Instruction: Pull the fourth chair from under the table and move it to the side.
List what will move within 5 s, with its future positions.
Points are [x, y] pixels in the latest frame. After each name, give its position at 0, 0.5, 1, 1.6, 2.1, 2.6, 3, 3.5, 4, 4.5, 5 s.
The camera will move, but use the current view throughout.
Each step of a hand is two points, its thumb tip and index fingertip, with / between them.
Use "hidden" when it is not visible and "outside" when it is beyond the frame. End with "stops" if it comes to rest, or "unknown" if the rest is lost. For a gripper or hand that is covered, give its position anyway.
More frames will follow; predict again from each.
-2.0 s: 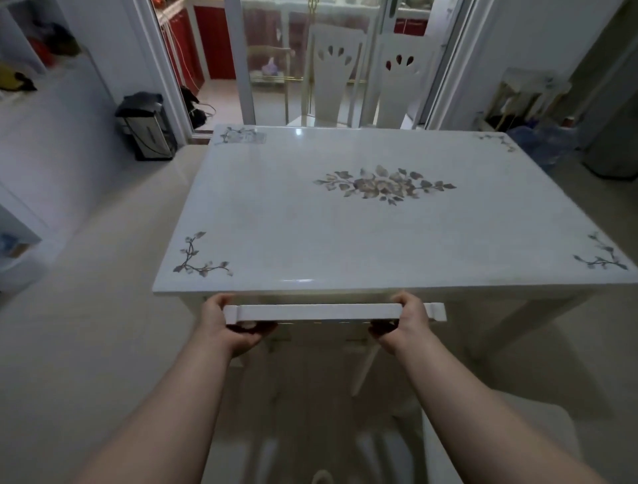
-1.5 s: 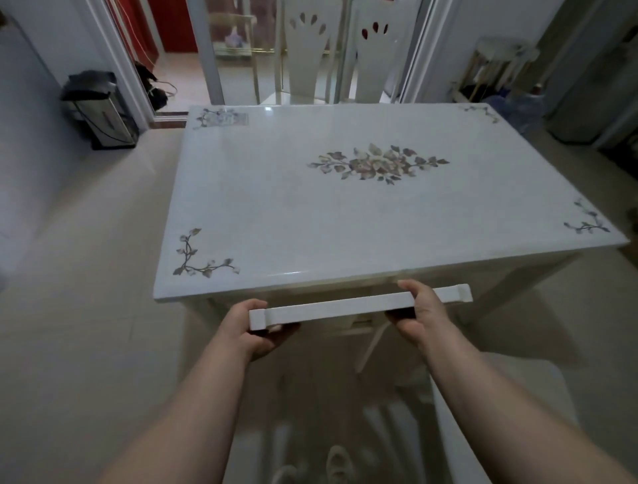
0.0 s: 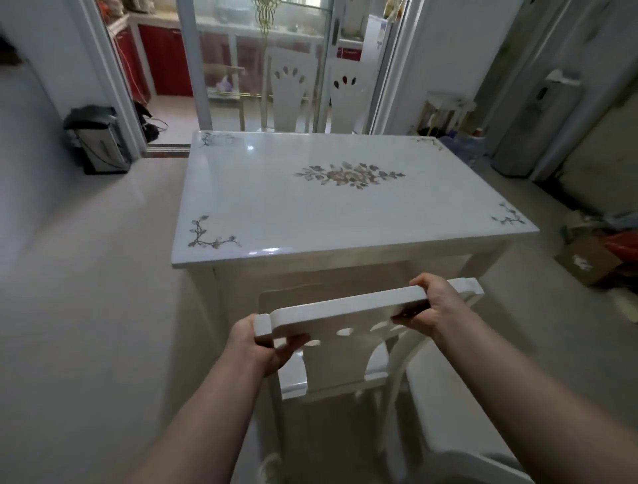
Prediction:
white wooden dining chair: [339, 354] [345, 410] [336, 463] outside outside outside outside outside outside outside outside
left hand: [274, 322]/[291, 318] [279, 405]/[298, 400] outside/[281, 482] outside outside outside outside outside outside outside outside
right hand: [405, 289]/[407, 288] [443, 371]/[444, 373] outside outside outside outside outside outside outside outside outside

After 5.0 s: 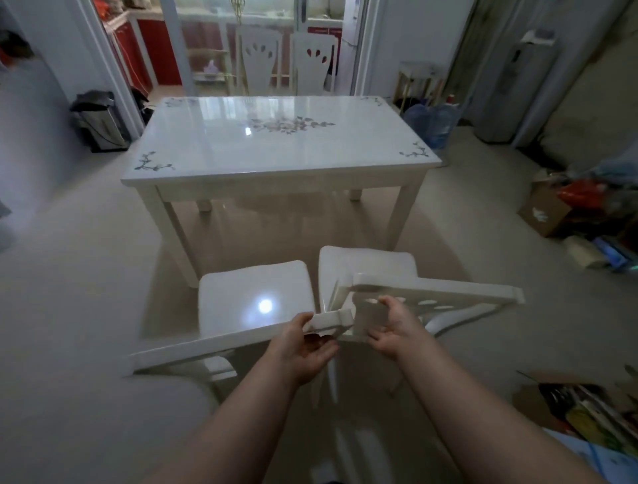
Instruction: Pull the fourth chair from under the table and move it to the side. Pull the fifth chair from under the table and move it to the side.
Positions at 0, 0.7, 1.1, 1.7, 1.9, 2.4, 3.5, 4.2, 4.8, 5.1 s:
white wooden dining chair: [254, 341] [273, 337] [273, 337] [273, 337] [273, 337] [266, 337] [265, 341] [224, 331] stops
left hand: [317, 313]/[330, 328] [379, 265]/[380, 281] [392, 271]/[383, 277] [423, 293]/[406, 299] [419, 291]/[409, 303] [313, 298]/[319, 308] [316, 309]/[321, 313] [346, 320]/[357, 323] [448, 267]/[449, 268] [483, 230]/[475, 226]
right hand: [370, 297]/[364, 303] [449, 278]/[450, 286] [449, 279]/[452, 279] [474, 291]/[479, 291] [470, 286]/[475, 290] [391, 295]/[389, 305] [395, 301]/[395, 306] [415, 304]/[414, 320] [551, 255]/[545, 265] [571, 241]/[565, 247]

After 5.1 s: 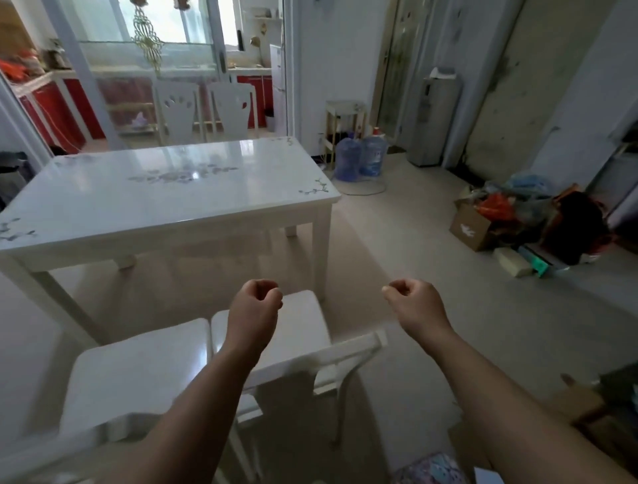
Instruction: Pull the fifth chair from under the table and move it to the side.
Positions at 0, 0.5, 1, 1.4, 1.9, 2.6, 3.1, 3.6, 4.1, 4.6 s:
left hand: [276, 289]/[277, 283] [299, 242]/[299, 237] [326, 216]/[323, 214] [373, 187]/[368, 186] [388, 149]/[384, 149] [361, 101]/[357, 101] [352, 88]/[347, 89] [331, 83]/[327, 85] [306, 78]/[302, 80] [291, 72]/[287, 74]
right hand: [383, 287]/[384, 292] [382, 240]/[385, 239] [379, 209]/[380, 208] [414, 178]/[412, 178] [421, 145]/[419, 145] [383, 100]/[382, 100] [368, 88]/[366, 89] [344, 84]/[342, 85] [317, 80]/[316, 82] [299, 71]/[296, 73]

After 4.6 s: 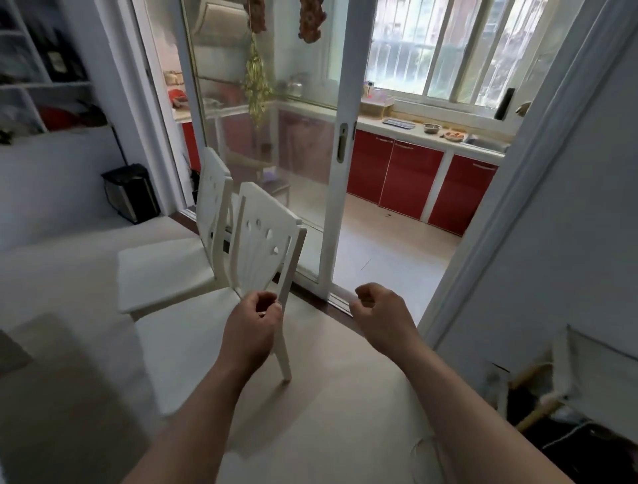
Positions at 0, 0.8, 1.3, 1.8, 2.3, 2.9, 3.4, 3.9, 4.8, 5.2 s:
white wooden dining chair: [184, 254] [184, 254] [184, 254] [184, 254] [184, 254] [191, 226] [182, 227] [177, 227] [172, 223] [173, 218]
left hand: [277, 301]/[276, 292] [286, 209]/[283, 210] [272, 194]/[268, 196] [266, 174]/[259, 177] [235, 164]/[234, 172] [226, 169]/[231, 175] [215, 165]/[222, 172] [206, 161]/[211, 169] [207, 156]/[212, 163] [208, 161]/[210, 168]
right hand: [354, 300]/[355, 291] [316, 200]/[315, 202] [288, 182]/[286, 182] [274, 163]/[267, 164] [244, 153]/[247, 159] [213, 163]/[216, 169] [205, 165]/[207, 170] [195, 161]/[197, 166] [187, 156]/[189, 161] [200, 159]/[203, 166]

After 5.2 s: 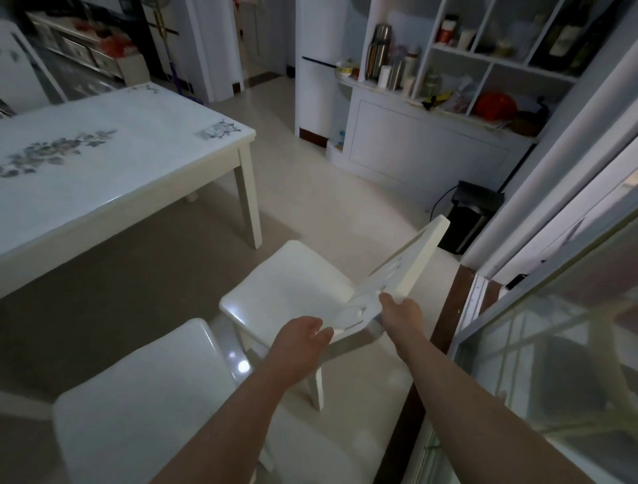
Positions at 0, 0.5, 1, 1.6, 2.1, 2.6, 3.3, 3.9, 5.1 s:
white wooden dining chair: [164, 414] [164, 414] [183, 435] [177, 440] [204, 426] [217, 417] [221, 414] [225, 413] [237, 406]
left hand: [331, 325]/[327, 334] [150, 483]/outside outside outside outside outside outside outside/[257, 476] outside/[273, 466]
right hand: [384, 295]/[386, 305] [250, 423]/[257, 450] outside outside [209, 480]/[216, 477] [254, 453]/[264, 431] [275, 416]/[290, 408] [328, 381]/[327, 386] [354, 333]/[357, 334]

